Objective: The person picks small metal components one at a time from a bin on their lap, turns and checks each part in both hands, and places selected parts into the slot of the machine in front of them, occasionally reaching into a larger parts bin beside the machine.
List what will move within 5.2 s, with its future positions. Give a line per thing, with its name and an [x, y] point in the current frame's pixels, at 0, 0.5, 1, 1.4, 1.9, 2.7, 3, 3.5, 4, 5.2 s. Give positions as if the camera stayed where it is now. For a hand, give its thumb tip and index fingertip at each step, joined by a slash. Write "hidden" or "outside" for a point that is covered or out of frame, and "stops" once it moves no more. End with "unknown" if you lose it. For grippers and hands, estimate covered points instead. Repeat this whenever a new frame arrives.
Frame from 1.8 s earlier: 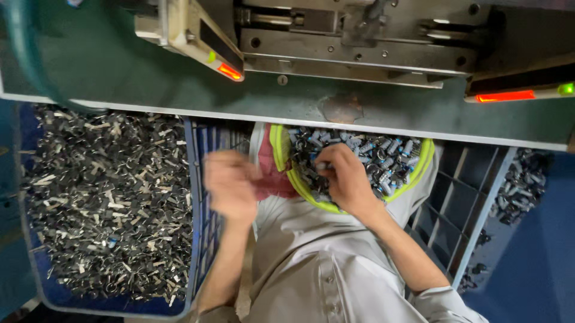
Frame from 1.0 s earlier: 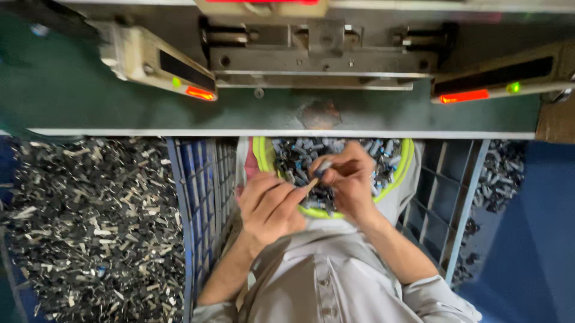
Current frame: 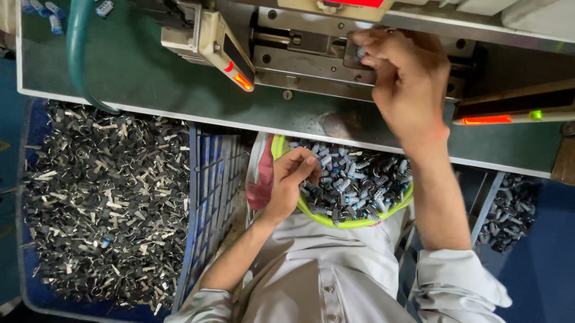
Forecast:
small blue-grey component: hidden [327, 175] [332, 174] [389, 144] [381, 48] [349, 54] [349, 54] hidden hidden hidden
small blue-grey component: hidden hidden hidden hidden hidden [350, 205] [348, 186] [359, 185] [391, 126] [366, 56]
left hand: [311, 160]/[314, 171] [321, 178]/[317, 168] [312, 178]/[318, 172] [211, 242]/[204, 224] [326, 202]/[327, 193] [333, 198]/[340, 187] [329, 188]/[338, 181] [319, 215]/[325, 207] [286, 201]/[305, 205] [306, 190]/[318, 183]
right hand: [392, 56]/[371, 51] [338, 182]/[340, 182] [328, 184]/[348, 167] [379, 139]/[414, 141] [399, 56]/[397, 54] [348, 201]/[358, 187] [357, 187]/[369, 182] [365, 180]/[366, 175] [386, 122]/[407, 122] [338, 186]/[345, 174]

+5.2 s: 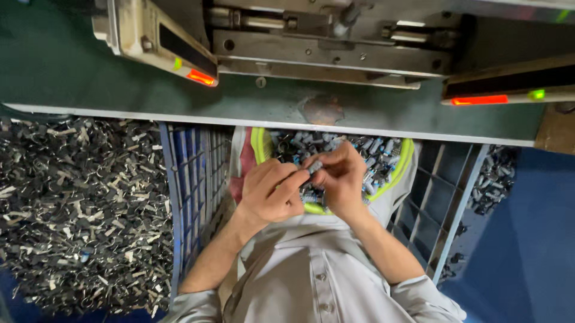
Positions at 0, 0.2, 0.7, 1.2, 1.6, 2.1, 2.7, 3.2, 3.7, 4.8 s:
small blue-grey component: [314, 167] [321, 169] [351, 26] [338, 30] [338, 30] hidden hidden hidden hidden hidden
small blue-grey component: hidden hidden hidden [312, 166] [319, 173] [333, 158] [357, 16] [348, 15] [344, 21] hidden
small blue-grey component: hidden hidden hidden hidden hidden hidden hidden hidden [308, 160] [350, 23]
small dark metal clip: hidden hidden hidden hidden [311, 172] [283, 200] hidden hidden hidden hidden
left hand: [289, 180]/[301, 173] [199, 259]/[180, 247] [291, 166]/[294, 155] [297, 176]/[300, 165] [314, 180]/[308, 172] [291, 192]/[288, 185] [297, 176]/[304, 166] [309, 165]/[312, 175] [294, 169]/[298, 171] [287, 177]/[286, 168]
right hand: [322, 172]/[329, 159] [321, 168]/[339, 155] [365, 37]/[362, 30] [319, 177]/[313, 167] [330, 177]/[341, 169] [335, 161]/[340, 155] [365, 19]/[367, 10] [359, 18]/[357, 18] [308, 164]/[298, 142] [358, 19]/[363, 16]

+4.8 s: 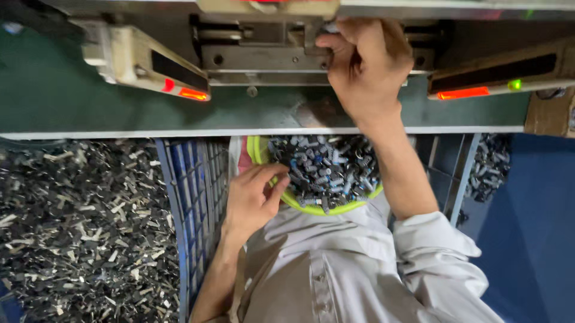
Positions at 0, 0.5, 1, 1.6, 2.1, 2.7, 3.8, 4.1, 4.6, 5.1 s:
small blue-grey component: [331, 27] [313, 34] [313, 34] hidden hidden hidden hidden hidden hidden hidden
small blue-grey component: hidden hidden [339, 162] [359, 137] [327, 32] [320, 38] hidden hidden hidden hidden
small blue-grey component: hidden hidden hidden hidden hidden [309, 166] [314, 171] [325, 161] [343, 158] [326, 40]
left hand: [284, 181]/[282, 172] [341, 169]/[328, 162] [331, 168]/[336, 155] [296, 167]/[296, 162] [286, 175]/[289, 182] [313, 166]/[309, 160] [301, 173]/[298, 167] [298, 189]/[309, 179] [307, 18]/outside [277, 13]/outside
right hand: [338, 23]/[342, 20] [367, 137]/[361, 138] [348, 160]/[350, 151] [352, 138]/[379, 133] [351, 36]/[331, 29] [328, 170]/[323, 164] [316, 172]/[331, 160] [332, 157]/[341, 154] [340, 162]/[359, 146] [342, 40]/[353, 34]

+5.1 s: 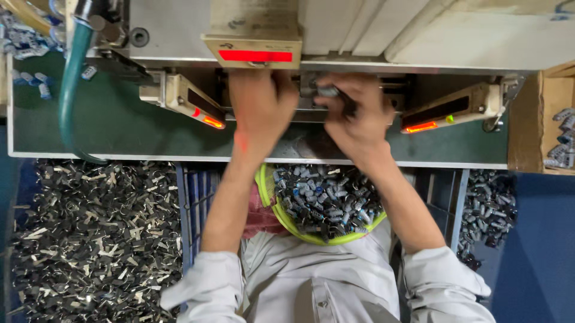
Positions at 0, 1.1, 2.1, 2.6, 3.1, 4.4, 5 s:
small blue-grey component: [327, 91] [341, 78] hidden hidden hidden hidden hidden
small blue-grey component: hidden hidden hidden hidden hidden [367, 122] [320, 81]
left hand: [285, 70]/[287, 53] [295, 192]/[295, 183] [308, 178]/[302, 169] [305, 166]/[308, 155] [317, 159]/[318, 157] [256, 207]/[275, 203] [305, 183]/[313, 166]
right hand: [336, 91]/[342, 86] [311, 192]/[310, 186] [298, 143]/[298, 137] unknown

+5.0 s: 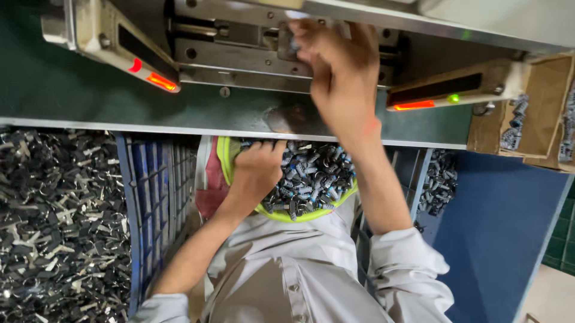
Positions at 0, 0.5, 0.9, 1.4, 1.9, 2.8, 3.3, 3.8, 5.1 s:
small blue-grey component: hidden [278, 173] [285, 180] [284, 193] [132, 302] [49, 256] stops
small blue-grey component: hidden hidden hidden hidden hidden [288, 179] [296, 185] [298, 186] [293, 51]
left hand: [273, 160]/[282, 141] [271, 173]/[275, 169] [280, 198]/[269, 184] [264, 214]/[268, 197] [146, 255]/[160, 242] [287, 183]/[286, 168] [279, 184]/[285, 176] [285, 198]/[281, 191] [272, 188]/[261, 172]
right hand: [321, 58]/[304, 42] [278, 187]/[287, 162] [293, 173]/[293, 170] [283, 185]/[294, 180] [282, 185]/[284, 175] [296, 182]/[296, 172] [301, 188]/[306, 181] [302, 185]/[317, 177] [291, 188]/[294, 183]

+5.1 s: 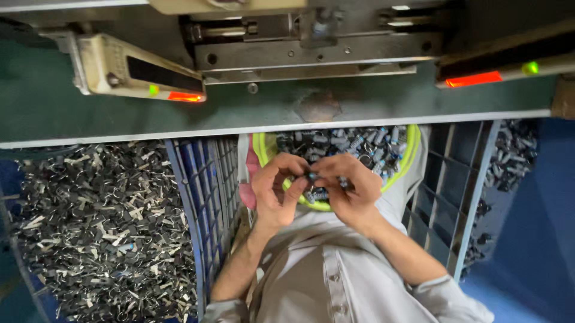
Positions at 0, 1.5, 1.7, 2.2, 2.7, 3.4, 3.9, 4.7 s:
small blue-grey component: [313, 176] hidden [313, 33] hidden hidden hidden hidden hidden
small blue-grey component: hidden hidden hidden hidden [327, 180] [332, 15] [331, 18] hidden
left hand: [310, 178]/[297, 163] [311, 147]/[321, 130] [301, 157]/[308, 149] [298, 155]/[304, 147] [322, 182]/[320, 177] [293, 167]/[296, 165] [283, 165]/[290, 164] [294, 183]/[291, 177]
right hand: [331, 175]/[333, 171] [347, 53]/[337, 39] [351, 154]/[338, 147] [325, 160]/[328, 144] [345, 181]/[335, 175] [356, 27]/[347, 24] [319, 183]/[314, 150] [313, 182]/[303, 178]

